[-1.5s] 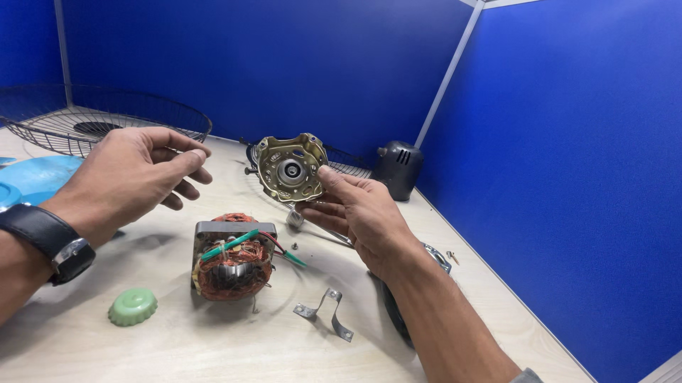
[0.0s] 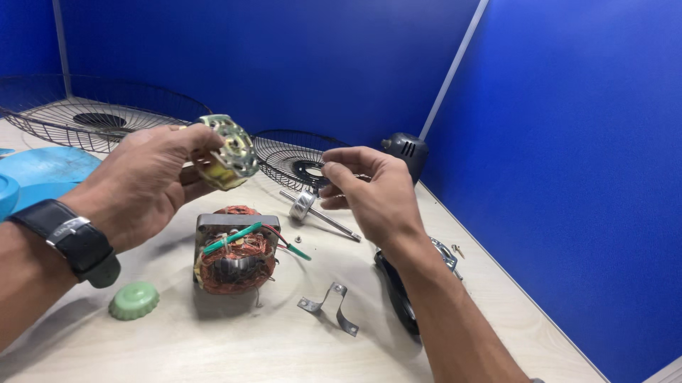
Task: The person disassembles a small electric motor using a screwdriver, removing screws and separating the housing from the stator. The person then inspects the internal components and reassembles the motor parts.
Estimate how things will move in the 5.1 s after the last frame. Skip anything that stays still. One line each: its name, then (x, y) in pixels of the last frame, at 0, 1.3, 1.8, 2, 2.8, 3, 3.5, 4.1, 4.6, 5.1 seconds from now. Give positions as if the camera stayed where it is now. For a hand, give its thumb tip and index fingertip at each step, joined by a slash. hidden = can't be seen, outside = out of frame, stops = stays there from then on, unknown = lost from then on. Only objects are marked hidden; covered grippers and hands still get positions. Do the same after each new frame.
gold metal motor end cover: (226, 152) (188, 162) (199, 165) (197, 167) (206, 164) (207, 158) (219, 150) (195, 142) (220, 149) (235, 163)
bent metal bracket: (329, 306) (329, 306) (328, 315) (329, 300) (316, 167) (342, 165) (343, 167) (324, 167) (265, 165) (245, 161)
left hand: (217, 130)/(219, 141) (185, 137)/(186, 150) (191, 124)/(205, 144) (170, 135)/(186, 156) (212, 143)/(215, 155) (222, 163)/(214, 162) (230, 180)/(214, 171) (187, 119)/(192, 125) (186, 118)/(205, 128) (209, 137)/(218, 147)
right hand: (326, 164)/(321, 159) (328, 155)/(303, 161) (329, 304)/(317, 284) (337, 284)/(321, 275) (332, 170)/(325, 166) (352, 164)/(344, 162) (352, 171)/(354, 156) (337, 167)/(334, 158) (280, 158)/(281, 157) (255, 166)/(259, 149)

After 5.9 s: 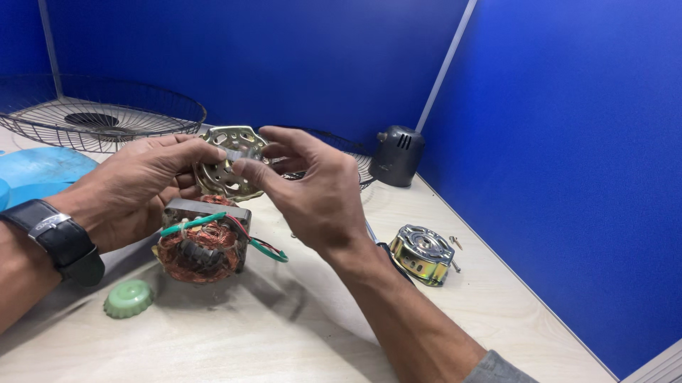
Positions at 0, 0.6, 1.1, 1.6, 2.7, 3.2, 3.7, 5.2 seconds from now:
gold metal motor end cover: (232, 162) (235, 163) (235, 167) (235, 168) (234, 165) (230, 158) (231, 161) (235, 177)
bent metal bracket: (237, 155) (244, 145) (249, 149) (245, 155) (234, 145) (222, 141) (228, 152) (252, 178)
left hand: (215, 154)/(215, 158) (213, 151)/(218, 155) (211, 154)/(213, 161) (217, 158)/(216, 161) (233, 160)/(233, 128) (236, 166)/(232, 162) (235, 175)/(234, 155) (239, 170)/(240, 171)
right hand: (248, 164)/(266, 133) (264, 159)/(264, 146) (278, 163)/(272, 156) (268, 173)/(271, 163) (263, 165)/(275, 159) (259, 174)/(267, 161) (261, 171)/(269, 159) (263, 181)/(271, 165)

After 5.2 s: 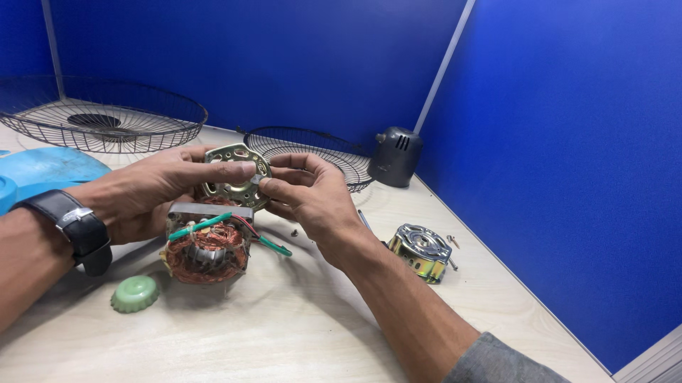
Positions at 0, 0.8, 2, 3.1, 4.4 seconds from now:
left hand: (240, 170)/(241, 171) (249, 170)/(253, 179) (242, 168)/(254, 175) (249, 170)/(255, 175) (247, 171)/(247, 159)
right hand: (264, 182)/(271, 166) (268, 187)/(273, 171) (273, 190)/(269, 166) (271, 188)/(271, 170) (290, 208)/(292, 209)

